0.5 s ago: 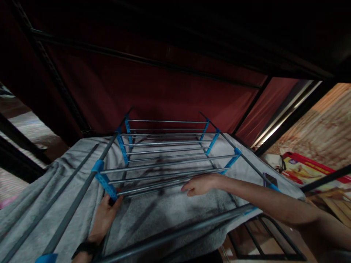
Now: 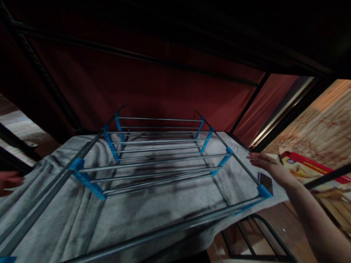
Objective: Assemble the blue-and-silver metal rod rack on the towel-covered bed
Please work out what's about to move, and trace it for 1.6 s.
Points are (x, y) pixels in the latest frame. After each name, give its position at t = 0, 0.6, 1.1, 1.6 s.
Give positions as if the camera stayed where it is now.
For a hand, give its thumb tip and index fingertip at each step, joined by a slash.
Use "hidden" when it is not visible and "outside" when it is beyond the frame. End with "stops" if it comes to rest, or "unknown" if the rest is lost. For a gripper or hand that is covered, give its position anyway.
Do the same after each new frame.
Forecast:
blue-and-silver metal rod rack: (159, 162) (164, 160) stops
silver metal rod: (163, 180) (165, 175) (164, 171) (164, 172)
right hand: (255, 158)/(250, 154) (220, 171)/(218, 163) (219, 165)/(219, 163) (221, 167)/(220, 161)

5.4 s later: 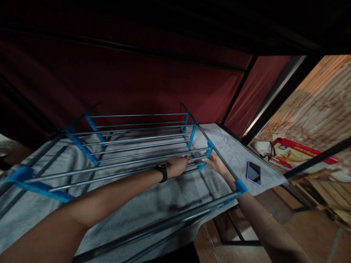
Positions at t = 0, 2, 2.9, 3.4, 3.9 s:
blue-and-silver metal rod rack: (148, 156) (146, 166) stops
silver metal rod: (151, 170) (138, 187) (140, 182) stops
left hand: (190, 162)/(187, 164) (81, 206)/(84, 196) (83, 194)/(86, 190) stops
right hand: (202, 159)/(203, 158) (133, 205)/(123, 196) (108, 194)/(114, 194) unknown

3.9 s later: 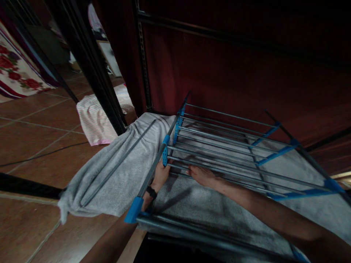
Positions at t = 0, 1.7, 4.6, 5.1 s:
left hand: (172, 161)/(171, 162) (166, 172)/(168, 166) stops

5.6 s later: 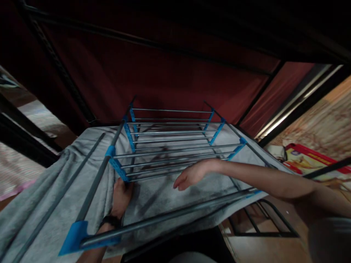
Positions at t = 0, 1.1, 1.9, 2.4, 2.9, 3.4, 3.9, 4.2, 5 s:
blue-and-silver metal rod rack: (175, 151) (187, 162) stops
silver metal rod: (175, 234) (183, 228) (197, 209) (197, 208) (197, 207) (199, 209) stops
left hand: (133, 181)/(132, 180) (109, 205)/(106, 199) (138, 237)/(136, 234) (121, 247)/(115, 246) (121, 232)/(118, 222) (122, 231)/(120, 226) (122, 228)/(120, 225) (122, 226)/(121, 226) (123, 224)/(121, 222)
right hand: (179, 188)/(173, 187) (220, 215)/(217, 217) (214, 210)/(211, 212) (196, 219)/(190, 215) (187, 212)/(176, 210) (188, 215)/(178, 212) (192, 213)/(179, 211) stops

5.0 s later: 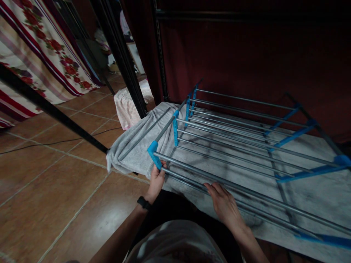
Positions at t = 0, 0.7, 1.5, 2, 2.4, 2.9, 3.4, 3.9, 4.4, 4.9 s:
blue-and-silver metal rod rack: (230, 148) (229, 148) (230, 147) (230, 147) (231, 147) (227, 141) (222, 142) (220, 140) stops
silver metal rod: (225, 198) (222, 196) (223, 197) (223, 197) (222, 197) (213, 190) (208, 188) (208, 187) (203, 186) (204, 186)
left hand: (166, 166)/(165, 165) (166, 168)/(165, 165) (163, 175)/(164, 169) (163, 176)/(164, 169) (164, 175)/(163, 169) (188, 190)/(192, 184) (195, 185)/(199, 185) (195, 185)/(198, 185) (192, 185)/(195, 183) (193, 183)/(195, 183)
right hand: (213, 193)/(204, 185) (211, 193)/(203, 184) (206, 195)/(201, 191) (206, 193)/(201, 192) (204, 192)/(199, 191) (211, 199)/(207, 189) (296, 234)/(299, 232) (301, 233)/(297, 232) (293, 228)/(288, 227) (293, 233)/(287, 225)

